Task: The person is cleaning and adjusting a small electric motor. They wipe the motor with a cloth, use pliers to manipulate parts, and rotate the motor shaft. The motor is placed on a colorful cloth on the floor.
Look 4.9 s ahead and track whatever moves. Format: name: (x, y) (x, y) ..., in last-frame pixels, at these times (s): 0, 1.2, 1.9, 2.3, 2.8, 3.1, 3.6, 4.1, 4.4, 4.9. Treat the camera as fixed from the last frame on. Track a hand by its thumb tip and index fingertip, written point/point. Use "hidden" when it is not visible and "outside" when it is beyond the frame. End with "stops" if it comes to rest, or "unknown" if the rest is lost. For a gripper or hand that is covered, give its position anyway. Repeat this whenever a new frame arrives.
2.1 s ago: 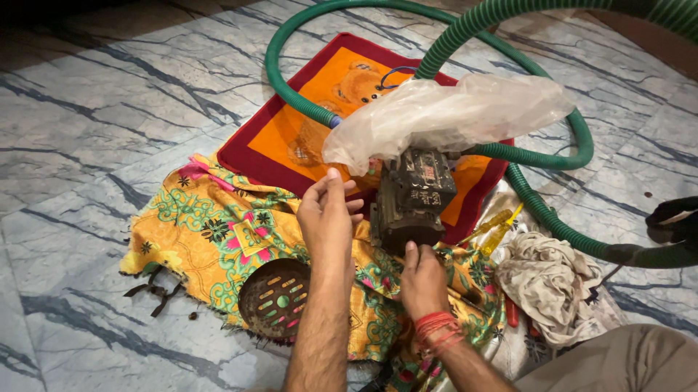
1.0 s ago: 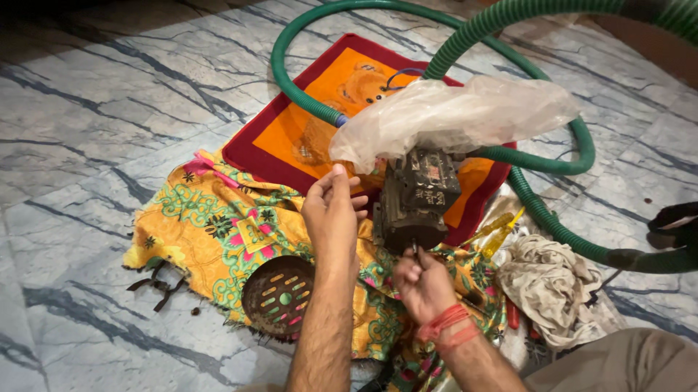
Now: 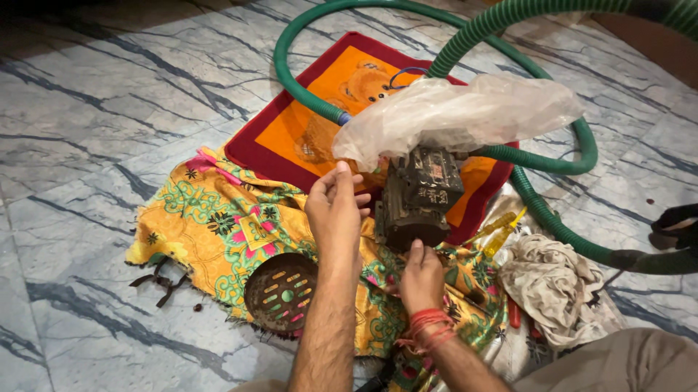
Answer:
right hand: (419, 243)/(407, 256) (422, 242)/(411, 257) (421, 241)/(410, 257) (423, 243)/(412, 255) (418, 237)/(410, 256) (426, 241)/(412, 250) (418, 238)/(408, 261) (420, 239)/(422, 250) (416, 242)/(411, 261) (420, 242)/(411, 258)

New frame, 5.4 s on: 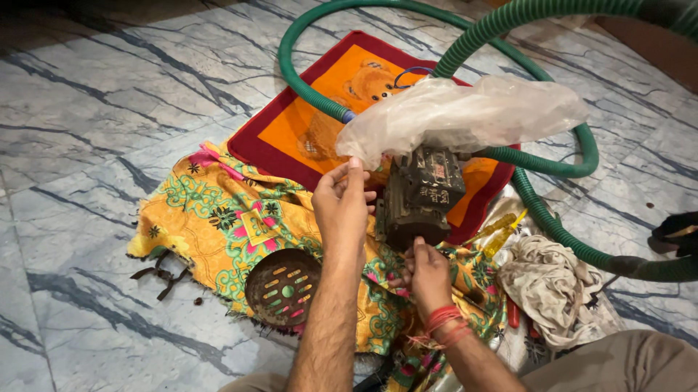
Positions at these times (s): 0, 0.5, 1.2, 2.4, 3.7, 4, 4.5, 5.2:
left hand: (355, 161)/(356, 167) (357, 163)/(356, 168) (357, 164)/(357, 170) (381, 235)/(390, 226) (389, 237)/(390, 230) stops
right hand: (419, 235)/(405, 253) (459, 240)/(449, 245) (451, 238)/(448, 243) (449, 242)/(449, 231) (442, 249)/(454, 233) (445, 247)/(453, 233) (431, 251)/(442, 225) (459, 246)/(455, 257)

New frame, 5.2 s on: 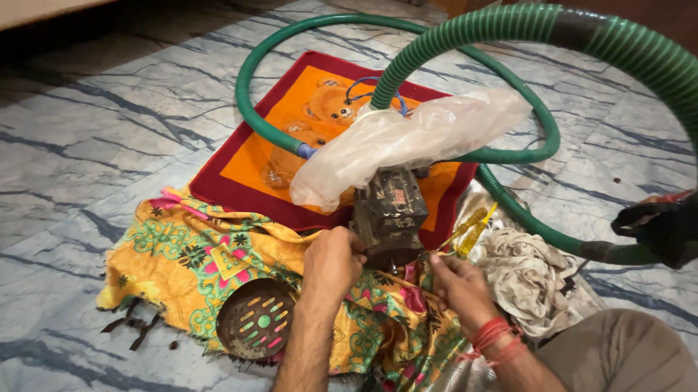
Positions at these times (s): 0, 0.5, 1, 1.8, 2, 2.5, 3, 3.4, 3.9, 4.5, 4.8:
right hand: (432, 255)/(431, 265) (390, 273)/(396, 281) (393, 267)/(395, 278) (398, 268)/(391, 280) (399, 268)/(390, 281) (406, 272)/(398, 281) (406, 269)/(397, 279) (407, 268)/(384, 274) (400, 268)/(390, 280) (401, 267)/(383, 277) (394, 266)/(390, 284)

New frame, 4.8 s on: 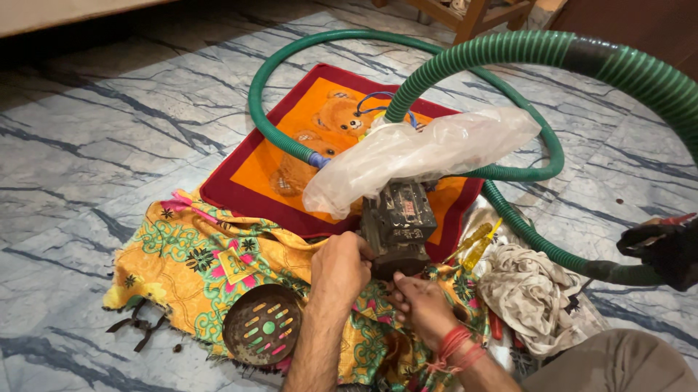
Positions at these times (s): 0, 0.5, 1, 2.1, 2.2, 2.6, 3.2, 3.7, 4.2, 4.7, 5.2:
right hand: (397, 273)/(392, 291) (403, 273)/(387, 282) (397, 275)/(391, 287) (408, 280)/(385, 281) (405, 281)/(388, 283) (393, 278)/(397, 285) (403, 278)/(388, 283) (395, 278)/(392, 296) (395, 271)/(386, 284) (398, 269)/(378, 283) (393, 272)/(385, 284)

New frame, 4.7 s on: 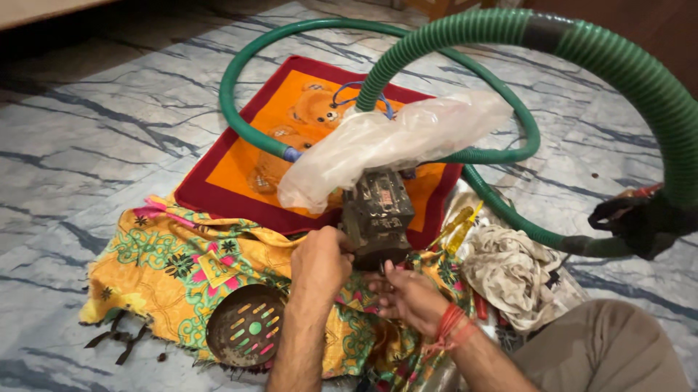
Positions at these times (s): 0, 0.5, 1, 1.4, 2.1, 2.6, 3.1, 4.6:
small black electric motor: (377, 217) (376, 218) (377, 218) (378, 219) (378, 219) (380, 216) (405, 249) (392, 250)
left hand: (348, 255)/(350, 247) (348, 257)/(349, 249) (349, 255)/(350, 248) (348, 256)/(350, 249) (351, 257)/(351, 249) (360, 260)/(353, 249) (388, 297)/(382, 281) (341, 218)/(329, 214)
right hand: (386, 262)/(367, 277) (381, 265)/(374, 278) (387, 267)/(369, 275) (384, 266)/(379, 280) (389, 266)/(374, 277) (383, 264)/(380, 279) (420, 302)/(417, 321) (413, 273)/(430, 262)

